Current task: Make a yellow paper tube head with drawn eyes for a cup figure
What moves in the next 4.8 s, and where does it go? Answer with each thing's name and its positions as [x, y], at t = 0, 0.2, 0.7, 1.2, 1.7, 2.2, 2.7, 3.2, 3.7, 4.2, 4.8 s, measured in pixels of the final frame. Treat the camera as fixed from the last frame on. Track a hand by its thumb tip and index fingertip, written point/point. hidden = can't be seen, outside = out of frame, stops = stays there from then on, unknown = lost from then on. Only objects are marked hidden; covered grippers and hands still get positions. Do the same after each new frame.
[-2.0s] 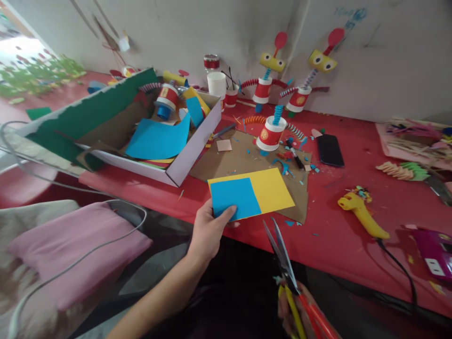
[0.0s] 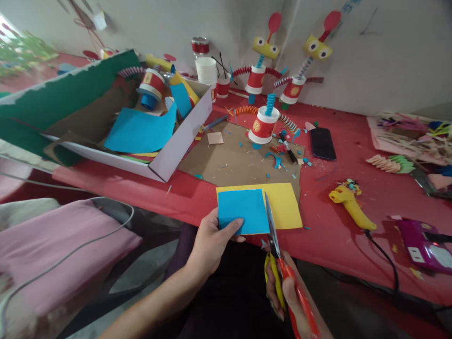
scissors with red and yellow handles: [275, 254] [276, 254] [276, 251] [275, 241] [291, 211] [239, 170] [223, 154] stops
blue paper rectangle: [243, 212] [243, 211] [243, 211] [242, 210] [221, 190] [192, 190] [181, 192] [242, 188] [264, 195] [279, 190] [282, 188]
yellow paper sheet: [277, 203] [276, 202] [272, 202] [273, 198] [226, 165] [204, 166] [197, 169] [263, 170] [282, 179] [298, 187] [297, 183]
small yellow paper piece: hidden hidden hidden hidden [277, 205] [277, 205] [277, 205] [282, 209] [294, 159] stops
yellow hot glue gun: [350, 203] [350, 203] [350, 203] [350, 203] [350, 203] [350, 203] [350, 203] [350, 203] [350, 203] [347, 198] [362, 202]
left hand: [245, 218]/[240, 210] [246, 218]/[241, 210] [244, 217]/[241, 210] [244, 215]/[241, 208] [218, 193]/[214, 188] [182, 189]/[181, 186] [170, 188]/[168, 186] [236, 179]/[224, 161] [261, 190]/[263, 171] [274, 179]/[281, 183] [278, 200]/[285, 190]
right hand: [287, 271]/[267, 254] [284, 268]/[266, 250] [279, 263]/[267, 253] [273, 252]/[260, 248] [292, 222]/[292, 206] [244, 178]/[244, 164] [226, 160]/[229, 156] [293, 209]/[295, 195] [314, 177]/[324, 163] [349, 210]/[357, 195] [346, 211]/[345, 213]

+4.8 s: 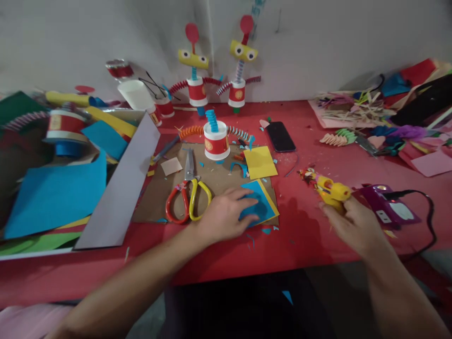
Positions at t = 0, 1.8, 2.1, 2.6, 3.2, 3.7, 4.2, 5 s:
blue paper rectangle: [257, 204] [259, 205] [260, 210] [261, 207] [263, 210] [263, 212] [263, 215] [247, 224]
yellow paper sheet: [268, 198] [285, 213] stops
yellow hot glue gun: [331, 191] [426, 237] [343, 244] [333, 244] [331, 243] [329, 241] [330, 242] [327, 243]
left hand: [256, 220]/[261, 205] [253, 212]/[260, 207] [258, 208]/[266, 207] [259, 207]/[272, 204] [259, 209]/[274, 209] [260, 212]/[276, 210] [260, 217]/[274, 213] [259, 206]/[259, 209]
right hand: [321, 205]/[321, 205] [381, 246]/[397, 280] [330, 249]/[348, 280] [321, 249]/[330, 269] [318, 248]/[326, 268] [318, 248]/[325, 268] [319, 249]/[324, 268] [315, 250]/[322, 270]

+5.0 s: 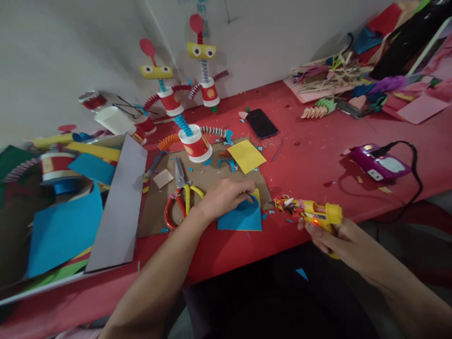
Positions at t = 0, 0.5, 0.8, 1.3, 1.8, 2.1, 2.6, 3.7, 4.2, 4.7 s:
blue paper rectangle: [242, 215] [241, 210] [238, 212] [236, 213] stops
yellow hot glue gun: [316, 214] [310, 216] [301, 219] [294, 233] [293, 231] [286, 229] [292, 231] [294, 222] stops
left hand: [250, 195]/[250, 198] [244, 191]/[250, 196] [232, 195]/[244, 199] [230, 195]/[242, 201] stops
right hand: [305, 223]/[318, 240] [299, 225]/[311, 242] [290, 230]/[306, 248] [286, 243]/[289, 249] [283, 242]/[294, 252] [279, 241]/[293, 254] [284, 243]/[290, 251] [284, 234]/[294, 246] [284, 229]/[293, 240] [283, 228]/[288, 236]

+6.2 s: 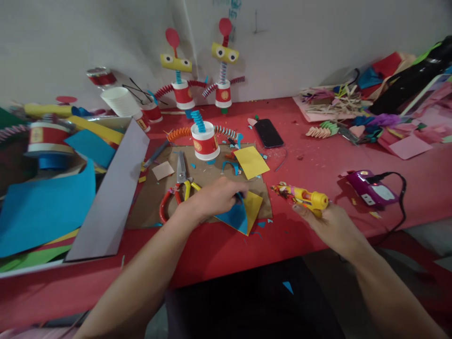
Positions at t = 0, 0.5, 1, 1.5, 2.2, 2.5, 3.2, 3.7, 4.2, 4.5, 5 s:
blue paper rectangle: [236, 216] [244, 214] [247, 214] [245, 214] [234, 211] [238, 212] [238, 202] [257, 186] [264, 184] [261, 176] [261, 193]
yellow paper sheet: [252, 207] [252, 207] [252, 207] [252, 207] [252, 207] [247, 195] [253, 188] [282, 182] [288, 184] [285, 170] [285, 186]
yellow hot glue gun: [308, 199] [303, 185] [305, 195] stops
left hand: [234, 197]/[249, 197] [245, 212]/[253, 206] [245, 220]/[255, 204] [238, 217]/[251, 206] [211, 181]/[214, 183] [231, 204]/[225, 191] [235, 187]/[234, 172] [258, 194]/[256, 184] [255, 193]/[246, 198] [257, 194]/[247, 196] [241, 178]/[236, 180]
right hand: [293, 205]/[298, 215] [300, 192]/[306, 183] [281, 224]/[256, 213] [272, 233]/[247, 232] [281, 213]/[274, 209] [251, 213]/[255, 189] [256, 200]/[253, 192] [267, 199]/[270, 190] [268, 198]/[272, 187] [265, 199]/[268, 190] [256, 213]/[263, 219]

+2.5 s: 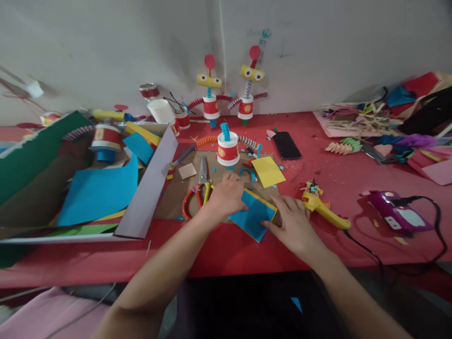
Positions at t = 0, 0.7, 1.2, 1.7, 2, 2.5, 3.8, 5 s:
blue paper rectangle: [253, 216] [254, 205] [275, 192] [282, 191] [280, 183] [278, 199] [257, 199] [254, 195]
yellow paper sheet: [263, 201] [270, 194] [300, 191] [306, 193] [304, 180] [303, 193] [282, 199] [282, 199]
left hand: [247, 207]/[242, 194] [254, 191]/[254, 177] [276, 199]/[273, 190] [273, 198]/[263, 202] [274, 199]/[265, 200] [261, 183]/[256, 184] [269, 213]/[262, 205] [263, 210]/[267, 208]
right hand: [265, 218]/[270, 196] [272, 205]/[269, 198] [284, 205]/[287, 197] [285, 204]/[289, 195] [281, 205]/[284, 197] [272, 217]/[277, 225] [332, 223]/[327, 202] [321, 210]/[328, 233]

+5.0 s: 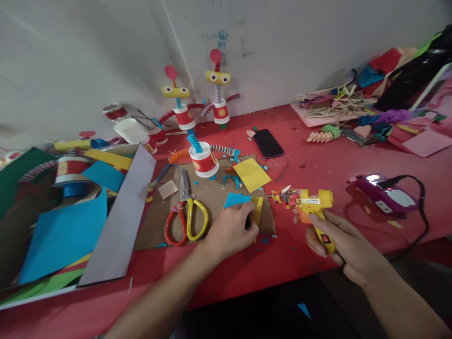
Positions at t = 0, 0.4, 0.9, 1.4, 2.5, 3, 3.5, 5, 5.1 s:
blue paper rectangle: [239, 205] [237, 206] [237, 207] [239, 208] [239, 211] [245, 214] [241, 214] [248, 256] [246, 265]
yellow paper sheet: [258, 210] [258, 210] [258, 210] [258, 210] [258, 210] [258, 210] [258, 210] [270, 282] [268, 295]
yellow hot glue gun: [312, 205] [283, 203] [281, 200] [285, 206] [293, 241] [318, 198] [303, 193] [311, 203] [311, 203]
left hand: [251, 221]/[254, 218] [249, 222]/[251, 217] [249, 223]/[250, 218] [249, 223]/[249, 219] [247, 220]/[250, 218] [248, 222]/[253, 213] [250, 228]/[255, 214] [246, 235]/[247, 237] [242, 237]/[241, 241]
right hand: [306, 214]/[318, 237] [282, 209]/[282, 226] [279, 207]/[281, 223] [282, 213]/[286, 229] [291, 257]/[308, 281] [313, 207]/[317, 202] [310, 201]/[310, 186] [252, 232]/[255, 233] [251, 236]/[254, 239]

